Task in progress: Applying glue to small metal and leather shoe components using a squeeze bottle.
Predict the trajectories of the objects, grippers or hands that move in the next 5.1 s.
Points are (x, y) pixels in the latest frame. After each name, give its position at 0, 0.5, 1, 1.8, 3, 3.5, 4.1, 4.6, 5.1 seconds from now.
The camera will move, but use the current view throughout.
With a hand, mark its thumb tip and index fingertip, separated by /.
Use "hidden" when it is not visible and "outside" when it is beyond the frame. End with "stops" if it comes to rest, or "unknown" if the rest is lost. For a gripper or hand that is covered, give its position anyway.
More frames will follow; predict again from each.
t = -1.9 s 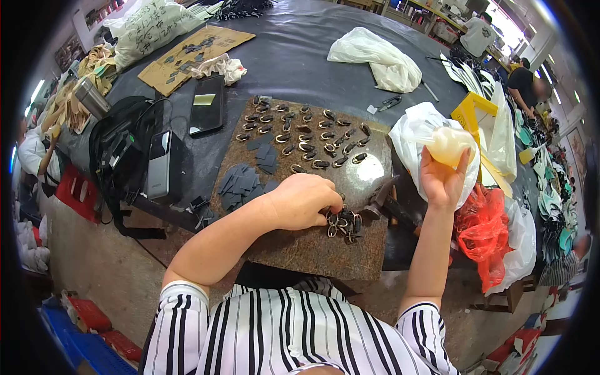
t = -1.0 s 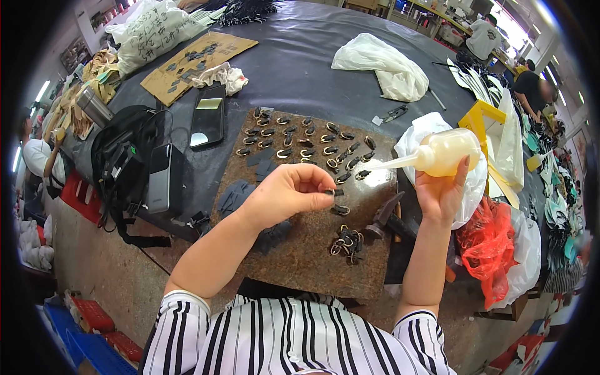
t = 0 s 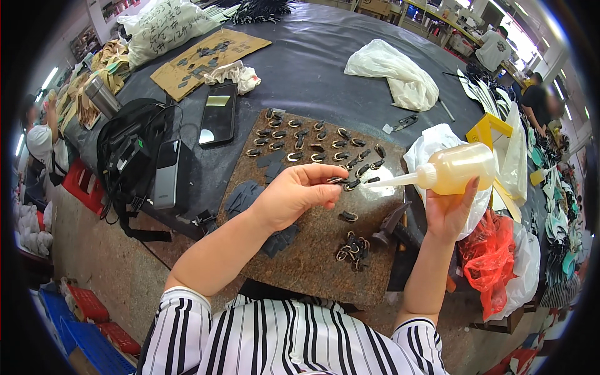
glue squeeze bottle: (458, 169) (462, 177) (456, 181) (473, 181) (466, 201) (484, 176) (479, 173) (469, 168) (469, 168)
metal ring with black leather tab: (337, 181) (342, 186) (340, 189) (342, 191) (348, 192) (374, 182) (396, 174) stops
left hand: (338, 187)/(348, 177) (335, 190)/(338, 167) (336, 193)/(337, 172) (335, 195)/(338, 188) (333, 205)/(340, 197) (354, 191)/(355, 187) (378, 176)/(379, 177) (365, 182)/(363, 176) (365, 225)/(359, 213)
right hand: (477, 181)/(465, 158) (475, 194)/(472, 166) (468, 202)/(470, 168) (473, 203)/(478, 165) (478, 220)/(477, 168) (499, 189)/(489, 162) (496, 184)/(486, 162) (488, 176)/(477, 157) (488, 177)/(477, 157)

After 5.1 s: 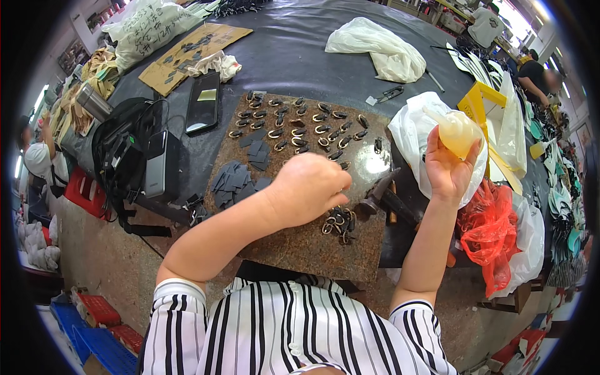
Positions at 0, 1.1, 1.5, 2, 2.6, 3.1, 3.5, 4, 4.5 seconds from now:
glue squeeze bottle: (458, 133) (461, 138) (456, 147) (449, 152) (465, 152) (458, 161) (457, 162) (480, 142) (474, 139)
metal ring with black leather tab: hidden (325, 161) (322, 160) (321, 162) (330, 165) (327, 166) (328, 165) (350, 153) (354, 152)
left hand: (347, 195)/(341, 184) (320, 160)/(323, 160) (310, 157)/(312, 158) (310, 159)/(314, 160) (316, 175)/(318, 167) (316, 178)/(320, 168) (315, 176)/(317, 168) (344, 160)/(340, 156) (356, 152)/(352, 155)
right hand: (479, 141)/(466, 122) (477, 144)/(464, 121) (469, 168)/(466, 137) (459, 174)/(461, 140) (476, 180)/(474, 143) (469, 185)/(471, 140) (467, 187)/(468, 138) (498, 157)/(485, 130) (494, 153)/(483, 129)

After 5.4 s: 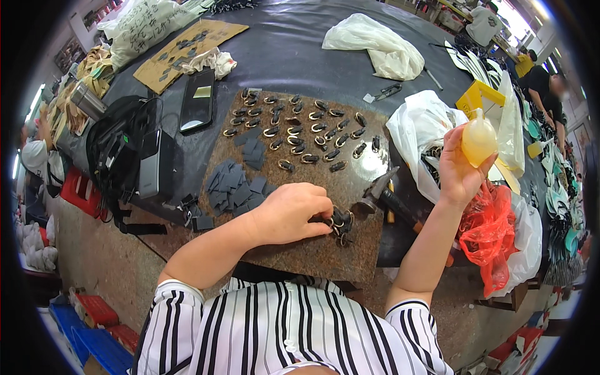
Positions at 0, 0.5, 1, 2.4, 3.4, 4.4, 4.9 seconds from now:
glue squeeze bottle: (479, 140) (465, 134) hidden (451, 150) (469, 158) (472, 175) (475, 150)
metal ring with black leather tab: (330, 221) (333, 219) (333, 211) (314, 162) (318, 166) (328, 169) (324, 168)
left hand: (327, 234)/(321, 216) (329, 225)/(327, 219) (333, 207)/(330, 206) (305, 167)/(306, 160) (310, 173)/(309, 160) (312, 185)/(315, 177) (309, 180)/(310, 175)
right hand: (496, 155)/(482, 128) (486, 146)/(474, 124) unknown

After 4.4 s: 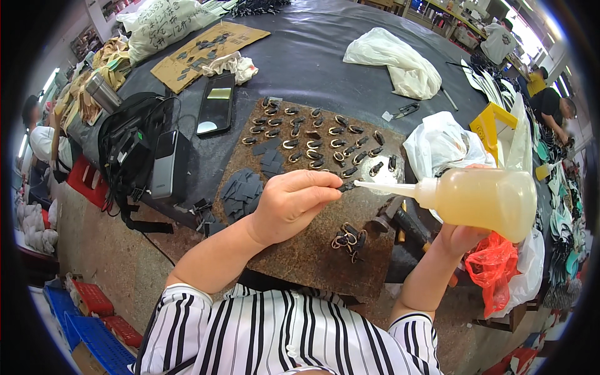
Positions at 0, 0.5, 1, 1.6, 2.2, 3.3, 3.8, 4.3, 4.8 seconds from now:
glue squeeze bottle: (483, 201) (487, 174) (489, 166) (483, 163) (476, 159) (472, 156) (469, 157) (462, 155) (461, 154)
metal ring with black leather tab: (346, 187) (343, 185) hidden hidden hidden (281, 136) stops
metal ring with black leather tab: hidden hidden hidden hidden hidden (345, 239) (348, 216) (338, 183) (335, 179)
left hand: (329, 200)/(334, 194) (327, 196)/(329, 191) (289, 129)/(283, 128) (266, 126)/(263, 124) (278, 138)/(274, 136) (341, 245)/(344, 233) (345, 219)/(351, 218) (330, 178)/(342, 183) (324, 175)/(340, 177)
right hand: (489, 221)/(492, 174) (493, 193)/(498, 164) (506, 179)/(493, 150) (499, 173)/(488, 149) (493, 169)/(482, 146) (490, 164)/(478, 143) (488, 164)/(477, 144) (482, 161)/(470, 142) (482, 160)/(469, 142)

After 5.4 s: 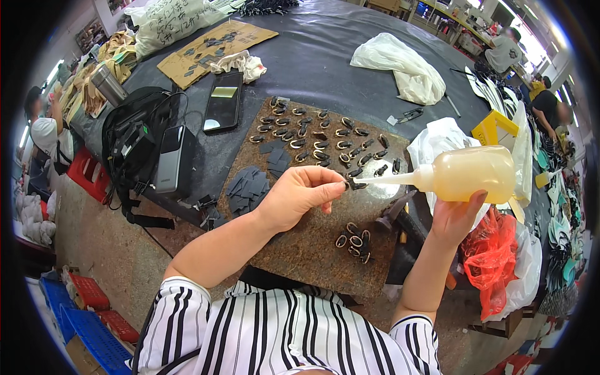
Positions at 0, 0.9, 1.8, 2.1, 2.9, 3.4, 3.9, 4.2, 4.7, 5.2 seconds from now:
glue squeeze bottle: (471, 174) (468, 200) (474, 200) (481, 201) (486, 169) (482, 167) (477, 165) (474, 164) (478, 168) (476, 181)
metal ring with black leather tab: (346, 185) (341, 186) (352, 194) (353, 193) (371, 190) (380, 189) stops
metal ring with black leather tab: hidden hidden hidden hidden (355, 229) (355, 229) (364, 205) (352, 181) (352, 182) (356, 186)
left hand: (339, 185)/(344, 184) (334, 183)/(338, 186) (340, 200)/(344, 191) (340, 199)/(343, 191) (375, 186)/(373, 186) (359, 212)/(364, 205) (356, 209)/(362, 204) (344, 174)/(357, 180) (348, 182)/(355, 182) (347, 183)/(352, 187)
right hand: (484, 193)/(481, 162) (474, 229)/(485, 176) (484, 224)/(487, 179) (491, 225)/(491, 179) (502, 183)/(493, 157) (500, 179)/(491, 155) unknown

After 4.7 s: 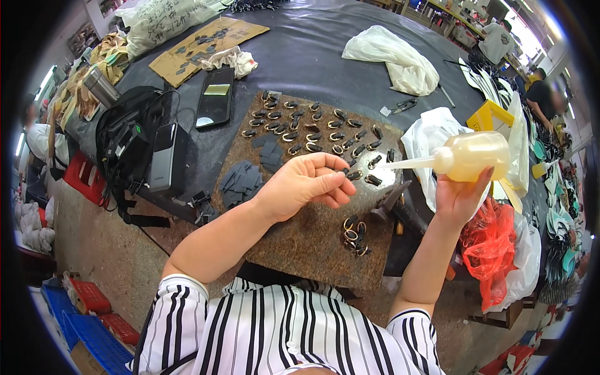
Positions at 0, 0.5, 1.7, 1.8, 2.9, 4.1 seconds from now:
glue squeeze bottle: (473, 157) (472, 170) (476, 180) (476, 180) (493, 167) (479, 157)
metal ring with black leather tab: (345, 173) (349, 177) (352, 179) (353, 180) (349, 177) (333, 183)
left hand: (341, 173)/(349, 173) (340, 174)/(346, 178) (340, 188)/(343, 181) (340, 188)/(343, 181) (338, 185)/(337, 180) (340, 232)/(350, 222)
right hand: (490, 170)/(480, 144) (483, 193)/(484, 158) (482, 205)/(485, 165) (482, 204)/(485, 165) (508, 180)/(494, 147) (496, 169)/(480, 142)

